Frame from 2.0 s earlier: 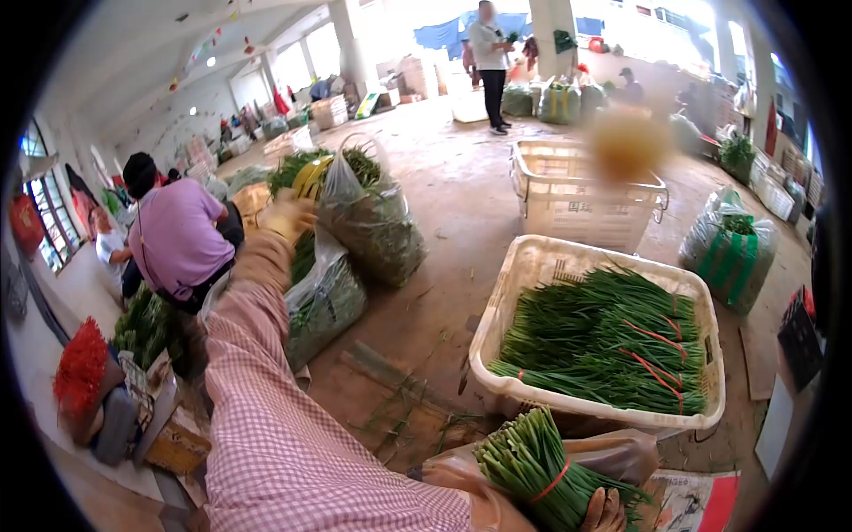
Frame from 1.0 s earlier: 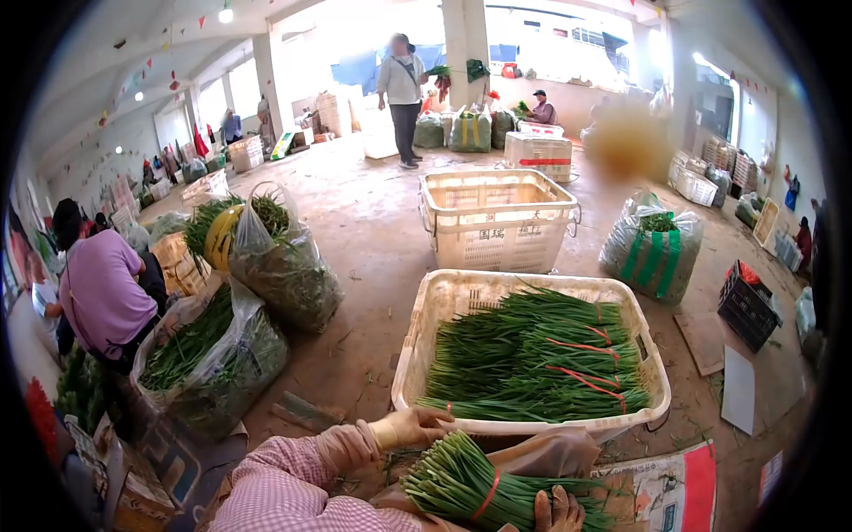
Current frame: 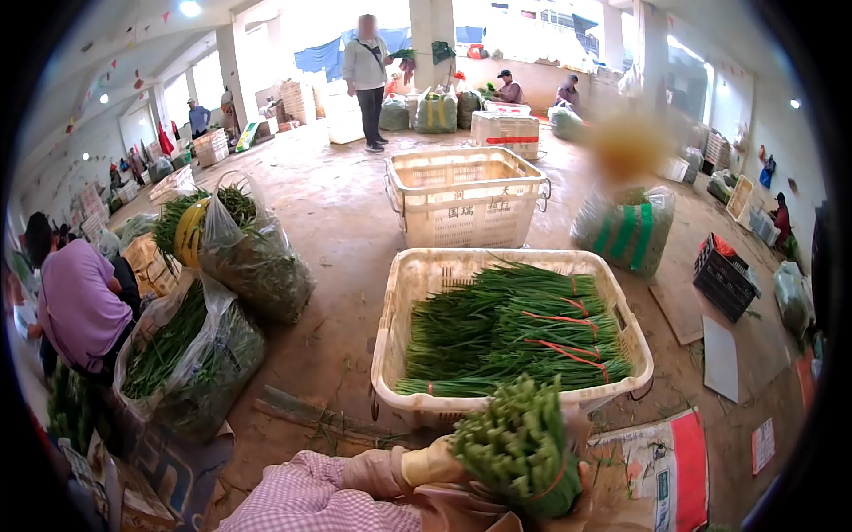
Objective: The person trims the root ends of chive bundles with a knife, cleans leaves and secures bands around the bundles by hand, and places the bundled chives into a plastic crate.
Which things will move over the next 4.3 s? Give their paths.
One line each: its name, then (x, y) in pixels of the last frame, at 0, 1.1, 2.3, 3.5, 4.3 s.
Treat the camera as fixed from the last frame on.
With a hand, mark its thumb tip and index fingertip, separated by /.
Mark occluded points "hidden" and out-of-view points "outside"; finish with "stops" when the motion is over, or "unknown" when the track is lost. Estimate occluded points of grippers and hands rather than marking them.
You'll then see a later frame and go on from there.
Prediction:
chive bundle with red band: (526, 455) (606, 443) (525, 390) (537, 277) (478, 366)
left hand: (483, 439)/(511, 431) (610, 429)/(627, 425) (502, 407)/(535, 367) (413, 283)/(412, 272) (441, 365)/(446, 344)
right hand: (529, 507)/(581, 465) (636, 507)/(637, 498) (504, 484)/(527, 435) (570, 309)/(561, 261) (514, 313)/(518, 284)

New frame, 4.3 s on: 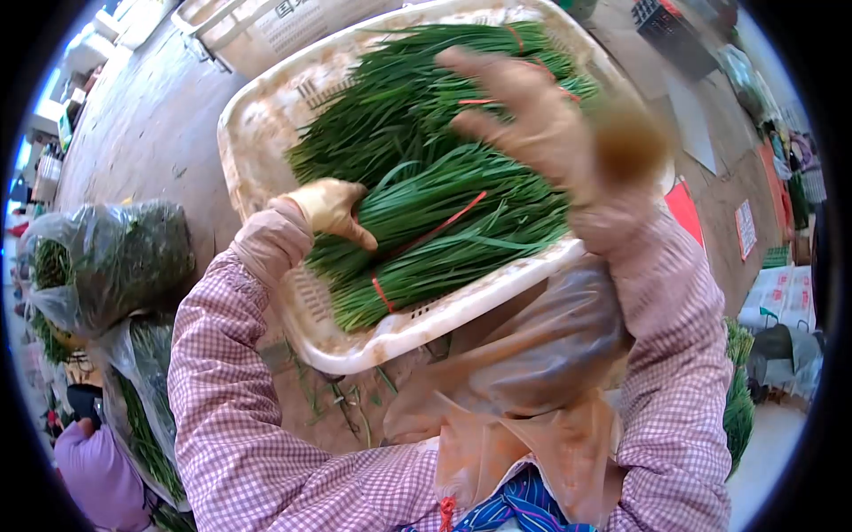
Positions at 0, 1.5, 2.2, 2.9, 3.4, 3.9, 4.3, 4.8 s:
chive bundle with red band: (426, 213) (448, 217) (465, 200) (436, 180) (499, 183) (457, 222) stops
chive bundle with red band: hidden hidden hidden hidden (629, 466) (636, 466) (656, 478) (752, 391)
left hand: (371, 247)/(360, 200) (396, 249)/(383, 197) (409, 239)/(404, 201) unknown
right hand: (468, 135)/(452, 71) (550, 185)/(552, 182) (645, 251)/(645, 239) unknown

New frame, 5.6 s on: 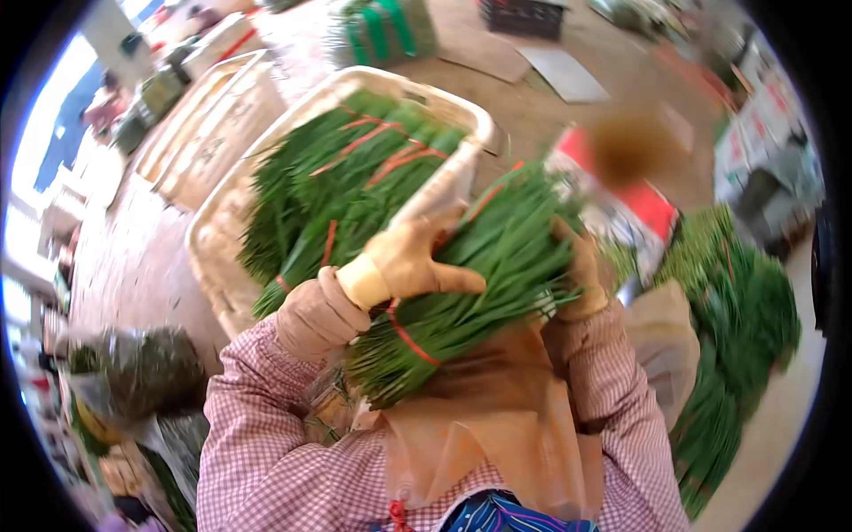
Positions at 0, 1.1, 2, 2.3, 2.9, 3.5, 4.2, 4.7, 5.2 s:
chive bundle with red band: (466, 286) (507, 281) (489, 282) (491, 277) (500, 274) (493, 284) (488, 295) (483, 296) (494, 281)
left hand: (469, 289)/(456, 200) (508, 285)/(491, 213) (476, 255)/(462, 204) (477, 256)/(477, 235) (482, 253)/(481, 240) (470, 254)/(467, 234) (486, 255)/(484, 238) (487, 256)/(483, 240) (490, 261)/(483, 234)
right hand: (553, 216)/(544, 205) (608, 227)/(608, 228) (544, 303)/(545, 285) (518, 278)/(519, 274) (615, 251)/(620, 243) (502, 335)/(515, 303) (497, 324)/(499, 308) (508, 290)/(511, 288) (495, 327)/(505, 302)

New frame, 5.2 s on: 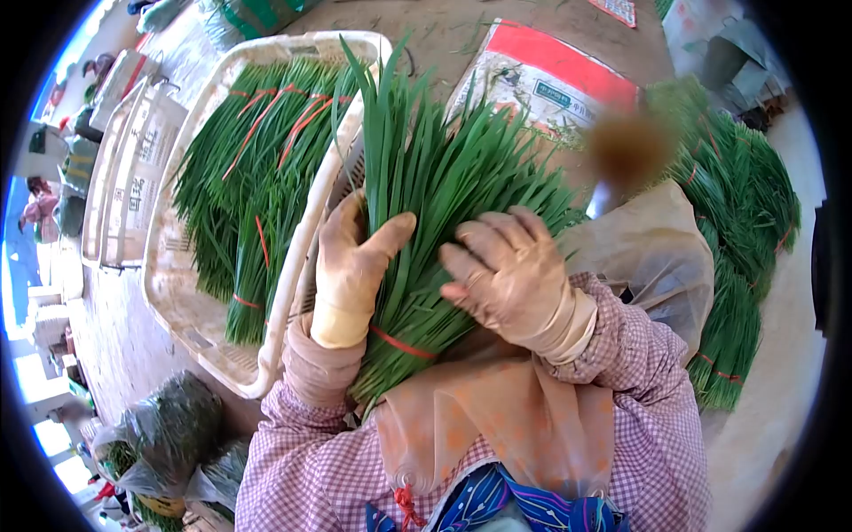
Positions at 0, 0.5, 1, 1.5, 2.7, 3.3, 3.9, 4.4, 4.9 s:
chive bundle with red band: (429, 239) (445, 254) (439, 248) (442, 246) (423, 275) (401, 280) (402, 284) (374, 291) (350, 292)
left hand: (414, 218)/(399, 183) (431, 255)/(400, 177) (425, 259)/(404, 186) (425, 255)/(402, 182) (415, 256)/(384, 197) (393, 272)/(363, 215) (393, 275)/(357, 214) (375, 280)/(348, 223) (356, 296)/(341, 238)
right hand: (449, 294)/(450, 261) (471, 309)/(477, 282) (488, 166)/(483, 148) (535, 110)/(534, 112) (418, 307)/(425, 297) (453, 246)/(445, 242) (427, 305)/(419, 302) (393, 348)/(390, 343) (383, 350)/(369, 347)

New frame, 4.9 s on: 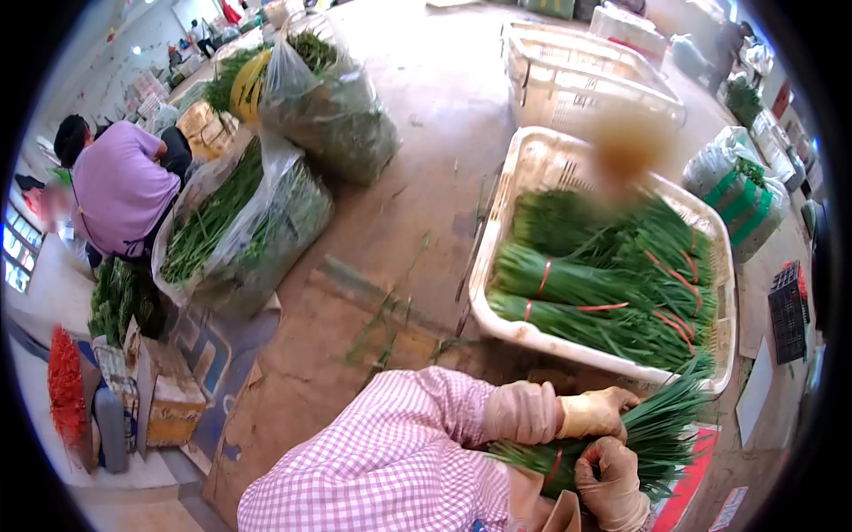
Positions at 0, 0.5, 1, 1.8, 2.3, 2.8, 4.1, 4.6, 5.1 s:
chive bundle with red band: (619, 442) (618, 466) (611, 472) (609, 449) (641, 439) (658, 454) (655, 449) (644, 453) (648, 454)
left hand: (618, 447)/(638, 415) (619, 464)/(650, 406) (616, 483)/(669, 432) (608, 458)/(645, 405) (658, 439)/(676, 407) (666, 445)/(674, 421) (663, 436)/(672, 415) (659, 441)/(676, 410) (660, 450)/(674, 417)
right hand: (581, 472)/(588, 465) (651, 503)/(666, 487) (580, 508)/(621, 475) (593, 492)/(625, 469) (653, 499)/(680, 481) (627, 509)/(640, 497) (693, 513)/(689, 512) (689, 494)/(686, 493) (610, 491)/(663, 463)

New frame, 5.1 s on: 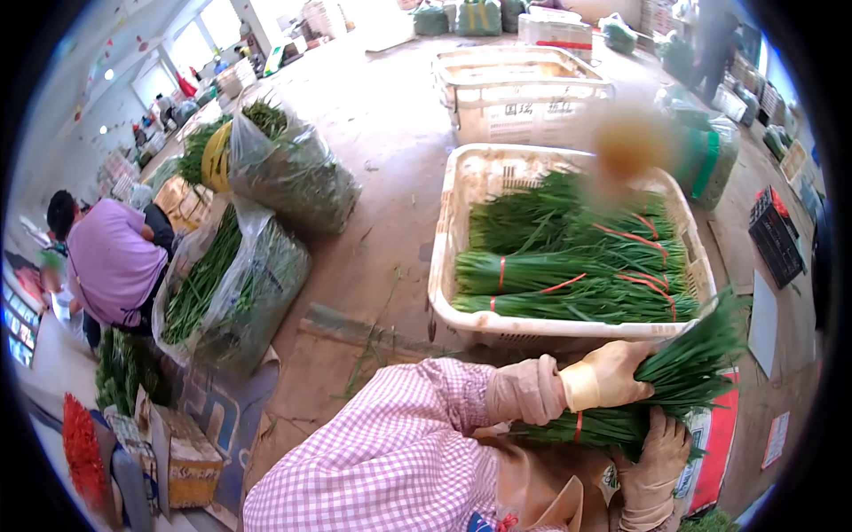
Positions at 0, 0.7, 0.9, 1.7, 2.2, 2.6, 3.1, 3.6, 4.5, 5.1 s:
chive bundle with red band: (639, 399) (627, 409) (620, 406) (638, 419) (647, 422) (653, 418) (655, 418) (637, 433) (660, 392) (714, 415)
left hand: (648, 390)/(653, 356) (431, 195)/(410, 169) (479, 314)/(455, 216) (577, 421)/(648, 363) (585, 418)/(656, 369) (584, 418)/(653, 366) (590, 418)/(656, 365) (571, 428)/(639, 410) (630, 458)/(657, 403) (718, 437)/(735, 406)
right hand: (615, 448)/(659, 403) (617, 435)/(648, 402) (615, 435)/(641, 405) (675, 436)/(688, 426) (683, 494)/(688, 493) (673, 447)/(692, 438) (680, 434)/(689, 430) (709, 493)/(708, 494) (624, 450)/(675, 425) (669, 446)/(720, 410)

